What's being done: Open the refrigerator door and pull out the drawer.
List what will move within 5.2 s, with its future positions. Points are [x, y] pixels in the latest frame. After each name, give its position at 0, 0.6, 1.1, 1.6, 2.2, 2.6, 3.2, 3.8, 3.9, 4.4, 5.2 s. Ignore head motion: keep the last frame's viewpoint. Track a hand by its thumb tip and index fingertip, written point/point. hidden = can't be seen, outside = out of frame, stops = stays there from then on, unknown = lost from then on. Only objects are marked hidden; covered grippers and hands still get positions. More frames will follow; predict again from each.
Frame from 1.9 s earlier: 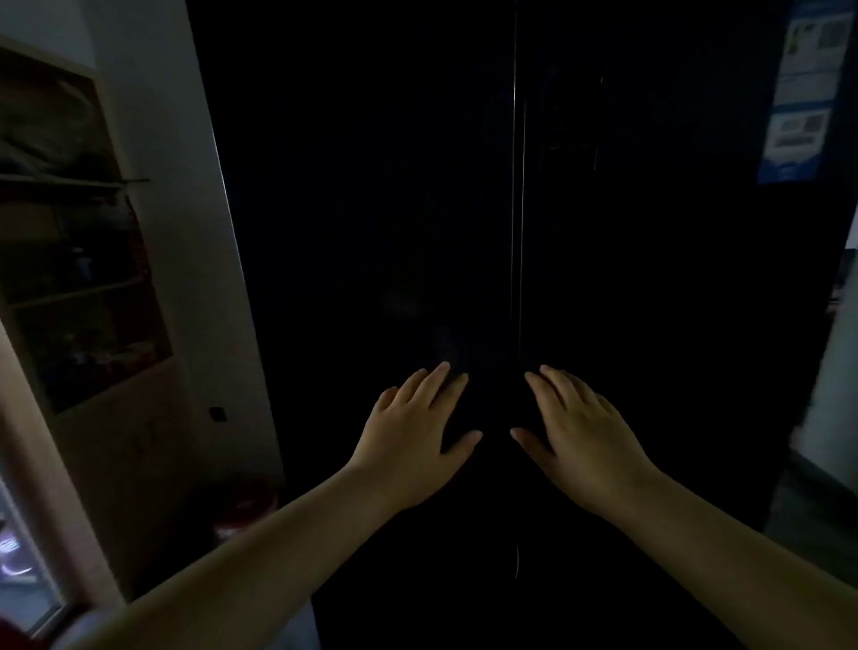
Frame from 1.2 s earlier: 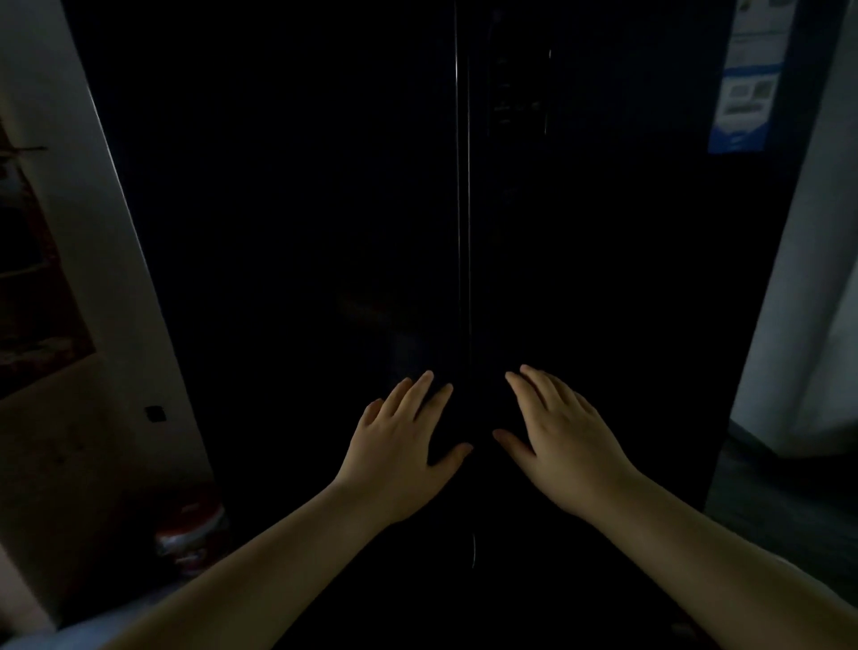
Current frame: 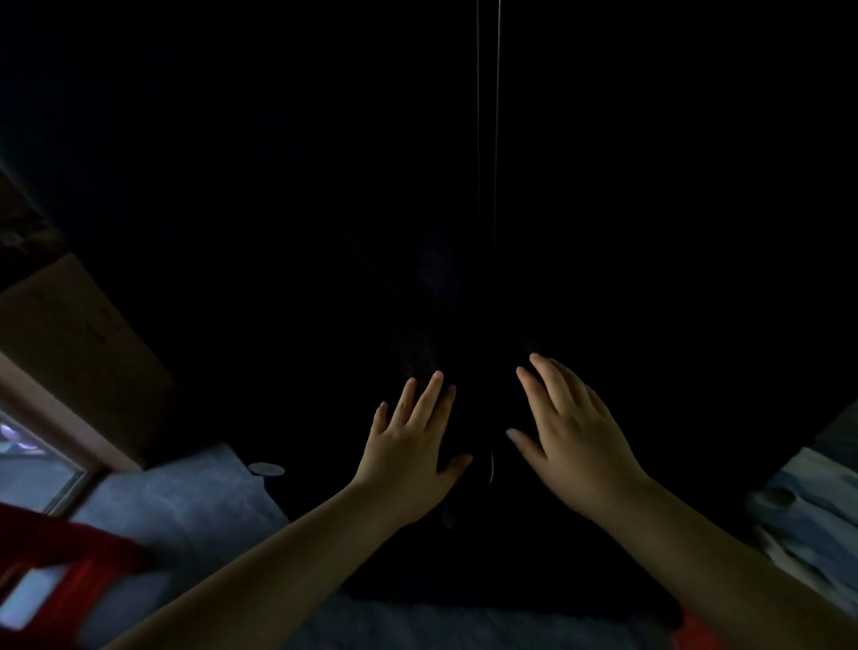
black refrigerator door: [275, 181] [275, 181] [275, 181] [352, 251] [351, 267] [352, 280] [348, 291] [350, 311] [345, 318] [318, 354] [275, 457]
black refrigerator door: [684, 194] [684, 194] [684, 194] [634, 281] [629, 292] [633, 293] [645, 296] [668, 307] [663, 306] [658, 308] [687, 319]
left hand: [470, 450]/[450, 379] [421, 460]/[436, 463] [402, 476]/[440, 486] [405, 472]/[440, 486] [400, 463]/[443, 485] [402, 462]/[448, 478] [401, 464]/[447, 481] [396, 480]/[437, 505] [392, 490]/[431, 518] [391, 518]/[435, 526] [362, 574]/[400, 577]
right hand: [512, 439]/[529, 377] [522, 472]/[518, 465] [561, 479]/[535, 489] [560, 482]/[532, 487] [549, 457]/[523, 467] [552, 459]/[530, 482] [526, 477]/[557, 484] [564, 492]/[537, 512] [561, 491]/[537, 509] [567, 495]/[540, 508] [617, 575]/[577, 571]

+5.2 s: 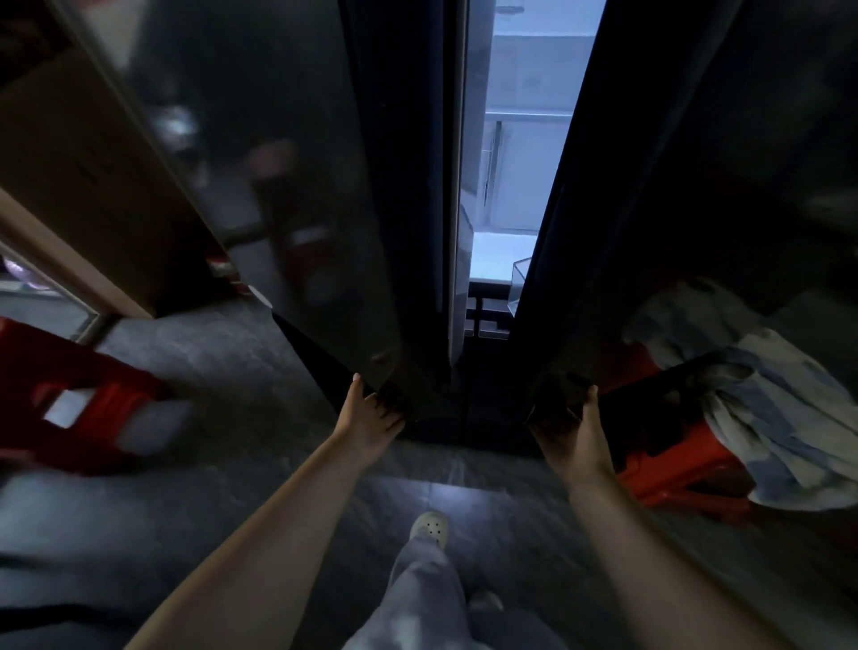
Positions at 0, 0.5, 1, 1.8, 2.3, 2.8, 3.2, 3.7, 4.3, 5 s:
black refrigerator door: [295, 154] [294, 132] [295, 127] [306, 181] [298, 209] [209, 232] [163, 205] [135, 193] [81, 133] [24, 112]
black refrigerator door: [711, 174] [686, 165] stops
left hand: [363, 373]/[395, 384] [425, 403]/[454, 352] [416, 406]/[437, 354] [312, 473]/[341, 423] [234, 517]/[255, 464] [179, 549]/[188, 486] [156, 551]/[155, 482] [121, 545]/[106, 476] [106, 463]/[59, 407] [87, 454]/[31, 392]
right hand: [585, 388]/[550, 388] [501, 436]/[494, 426] [462, 382]/[467, 342] [382, 422]/[393, 378] [320, 471]/[319, 434] [245, 505]/[225, 476] [225, 456]/[200, 439] [174, 452]/[144, 433] [184, 400]/[134, 360] [175, 384]/[126, 337]

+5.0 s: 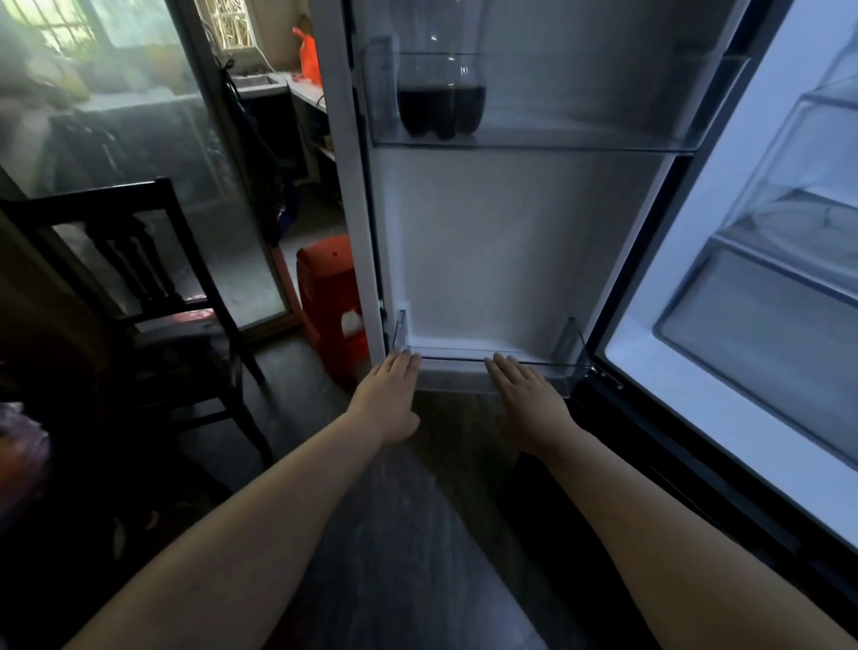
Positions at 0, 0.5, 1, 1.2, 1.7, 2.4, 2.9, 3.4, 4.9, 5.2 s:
black refrigerator door: [523, 168] [521, 166] [515, 172] [582, 299] stops
left hand: [415, 409]/[419, 345] [415, 411]/[418, 345] [422, 405]/[418, 344] [486, 397]/[483, 334] [672, 469]/[718, 410] [754, 539]/[827, 500] [820, 641]/outside outside unknown
right hand: [491, 405]/[489, 349] [495, 409]/[487, 349] [494, 403]/[490, 349] [535, 398]/[544, 342] [754, 515]/[815, 467] [840, 592]/outside outside outside unknown

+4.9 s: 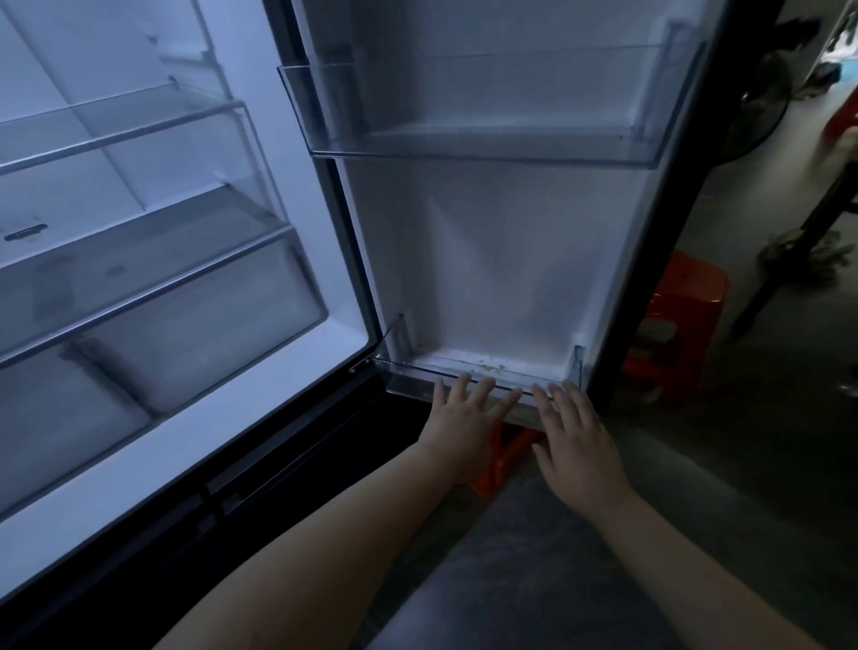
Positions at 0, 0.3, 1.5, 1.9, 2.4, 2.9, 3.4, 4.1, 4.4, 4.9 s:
black refrigerator door: [503, 174] [484, 170] [418, 343] stops
clear plastic fridge drawer: [60, 422] [60, 422] [60, 422] [60, 422] [60, 422] [60, 422] [9, 475] outside outside outside
clear plastic fridge drawer: [208, 328] [208, 328] [208, 328] [208, 328] [208, 328] [208, 328] [218, 311] [215, 314] [220, 319] [225, 327]
left hand: [496, 441]/[518, 379] [511, 414]/[536, 358] [256, 402]/[249, 353] [37, 427]/outside [40, 433]/[2, 378] [7, 401]/outside outside outside outside outside
right hand: [535, 450]/[540, 390] [550, 423]/[554, 364] [323, 400]/[302, 338] [145, 372]/[113, 321] [137, 379]/[89, 323] [112, 345]/[108, 310] [172, 312]/[162, 312] [180, 315]/[172, 315] [184, 326]/[174, 323] [195, 342]/[186, 339]

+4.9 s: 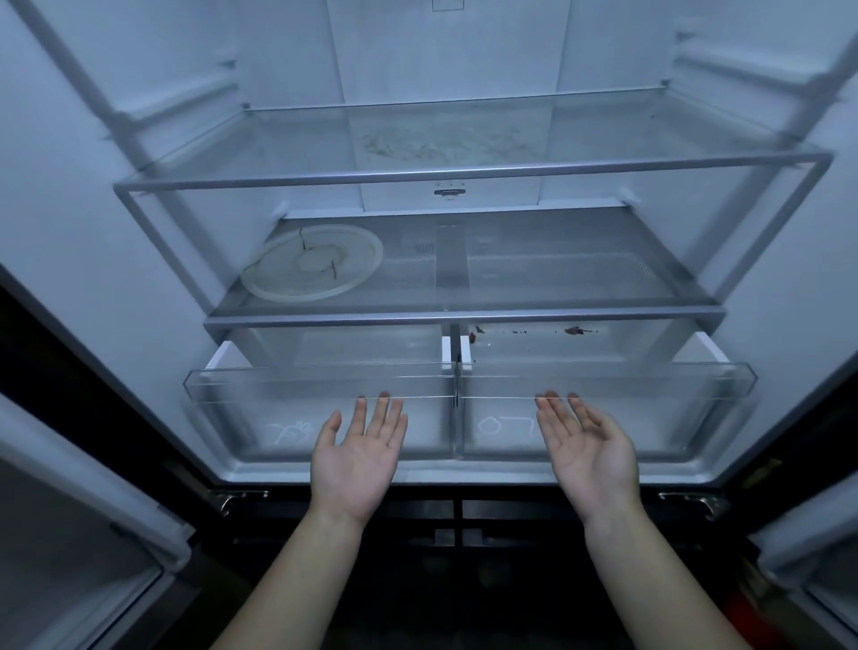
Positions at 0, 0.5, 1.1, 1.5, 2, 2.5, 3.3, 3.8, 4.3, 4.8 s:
clear plastic fridge drawer: [328, 399] [324, 407] [322, 419] [320, 424] stops
clear plastic fridge drawer: [597, 395] [597, 406] [596, 424] [597, 436] [597, 449] [608, 445] [622, 443] stops
left hand: [349, 407]/[372, 393] [353, 425]/[370, 408] [357, 457]/[367, 438] [350, 464]/[362, 447] [346, 481]/[361, 462] [358, 493]/[357, 463] [374, 485]/[393, 463] [415, 476]/[398, 432] [409, 484]/[391, 427] [189, 633]/[155, 557]
right hand: [571, 404]/[563, 395] [577, 422]/[567, 407] [581, 458]/[572, 432] [586, 477]/[573, 443] [594, 492]/[581, 461] [606, 490]/[589, 464] [563, 490]/[548, 476] [510, 486]/[505, 433] [498, 498]/[499, 438] [250, 613]/[243, 549]

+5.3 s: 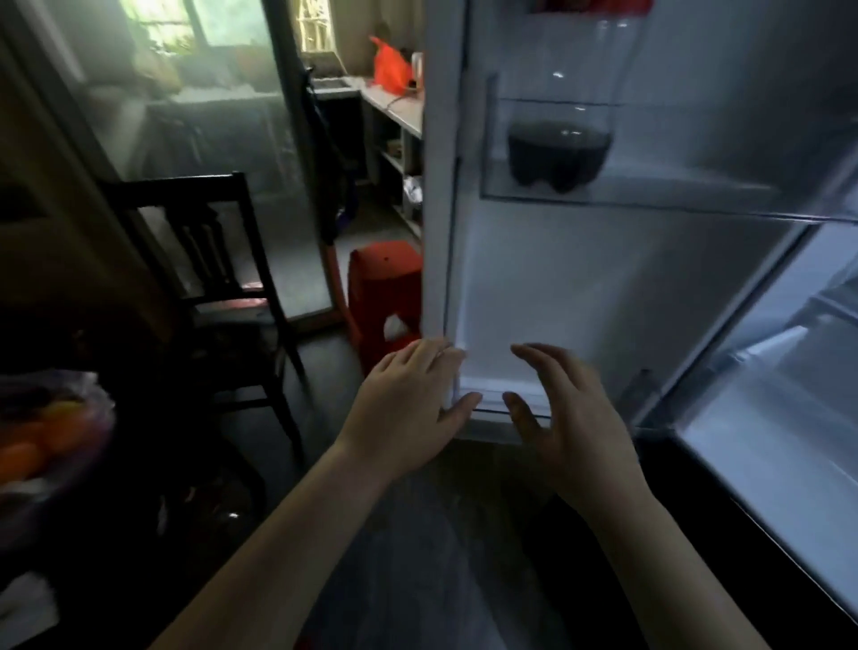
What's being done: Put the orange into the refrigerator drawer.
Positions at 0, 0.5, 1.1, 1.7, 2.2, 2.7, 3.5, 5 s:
orange: [16, 462] [16, 462] [16, 462] [16, 462] [16, 462] [15, 462] outside [152, 343]
orange: [67, 433] [67, 433] [67, 433] [67, 433] [67, 433] [67, 432] [54, 398] [244, 340]
left hand: [474, 393]/[459, 352] [197, 381]/[183, 361] [88, 407]/[50, 405] [29, 439]/outside [8, 456]/outside [31, 450]/outside [18, 431]/outside [169, 370]/[142, 325]
right hand: [502, 401]/[510, 347] [236, 373]/[227, 328] [140, 364]/[118, 341] [99, 379]/[75, 360] [29, 423]/[12, 409] [63, 447]/[49, 426] [58, 414]/[30, 376] [237, 365]/[233, 310]

